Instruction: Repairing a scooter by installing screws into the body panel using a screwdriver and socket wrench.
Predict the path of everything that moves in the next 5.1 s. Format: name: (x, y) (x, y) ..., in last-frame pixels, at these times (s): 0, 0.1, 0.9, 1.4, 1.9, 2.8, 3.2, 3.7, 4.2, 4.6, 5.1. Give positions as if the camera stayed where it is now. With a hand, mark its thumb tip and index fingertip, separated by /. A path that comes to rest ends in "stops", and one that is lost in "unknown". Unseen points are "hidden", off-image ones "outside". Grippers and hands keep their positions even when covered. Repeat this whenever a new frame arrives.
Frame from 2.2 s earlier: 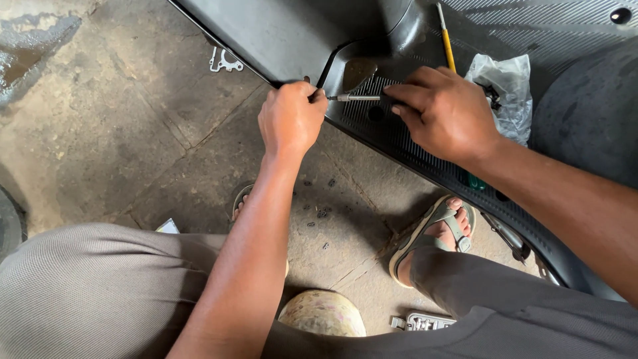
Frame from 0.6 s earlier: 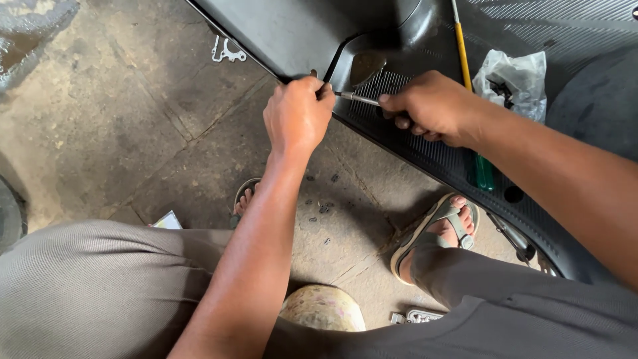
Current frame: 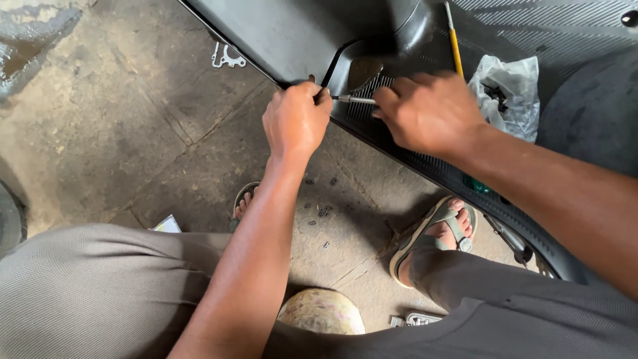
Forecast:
black-handled screwdriver with silver shaft: (382, 102) (379, 115) (377, 107) (363, 116) (353, 115) (349, 92) (352, 90) (348, 90) (343, 96) (347, 93) (350, 94)
small dark screw: (332, 97) (330, 96) hidden hidden hidden (328, 105) (331, 104) (333, 106) (334, 112) hidden hidden
left hand: (326, 91)/(320, 97) (325, 89)/(318, 97) (363, 134)/(365, 109) (346, 121)/(342, 107) (338, 115)/(348, 116) (330, 114)/(321, 104) (336, 114)/(323, 102) (329, 110)/(332, 103) (331, 114)/(333, 109) (291, 84)/(252, 73) (302, 57)/(258, 45)
right hand: (375, 115)/(388, 99) (372, 109)/(386, 110) (368, 128)/(373, 117) (357, 132)/(354, 119) (345, 126)/(344, 111) (337, 107)/(342, 96) (339, 107)/(340, 99) (338, 110)/(333, 100) (337, 114)/(329, 105) (339, 113)/(333, 100) (340, 111)/(336, 99)

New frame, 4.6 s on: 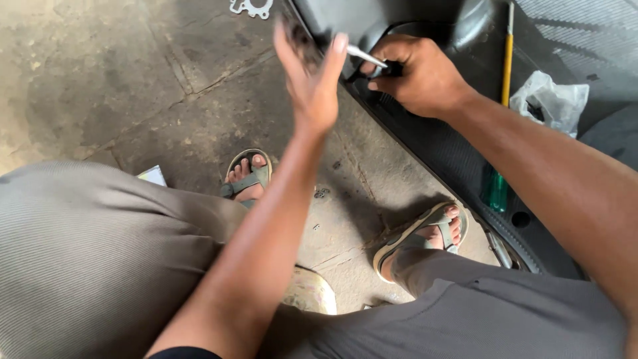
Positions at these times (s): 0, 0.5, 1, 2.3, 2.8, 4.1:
black-handled screwdriver with silver shaft: (387, 67) (390, 69) (395, 70) (398, 72) (426, 87) (424, 109)
left hand: (329, 41)/(281, 14) (349, 9)/outside (338, 10)/outside (342, 14)/outside (343, 14)/outside (340, 17)/outside
right hand: (372, 88)/(369, 71) (373, 85)/(373, 71) (376, 83)/(376, 73) (377, 85)/(382, 68) (417, 102)/(417, 74) (418, 121)/(411, 99)

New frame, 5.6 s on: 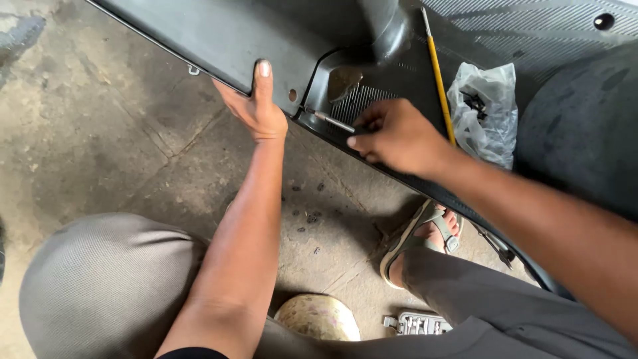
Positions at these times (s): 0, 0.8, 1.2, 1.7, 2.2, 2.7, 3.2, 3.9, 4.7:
left hand: (261, 66)/(216, 49) (262, 66)/(216, 48) (263, 68)/(218, 49) (264, 66)/(223, 53) (265, 69)/(220, 53) (268, 69)/(224, 50) (271, 71)/(223, 56) stops

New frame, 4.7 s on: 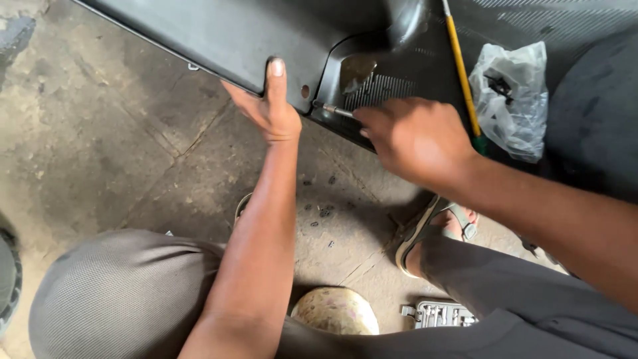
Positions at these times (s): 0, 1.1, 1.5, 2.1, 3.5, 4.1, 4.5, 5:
right hand: (374, 141)/(358, 117) (368, 125)/(352, 119) (371, 125)/(361, 108) (370, 128)/(363, 112) (363, 110)/(361, 114) (372, 126)/(370, 115) (366, 105)/(360, 109) (365, 106)/(362, 117)

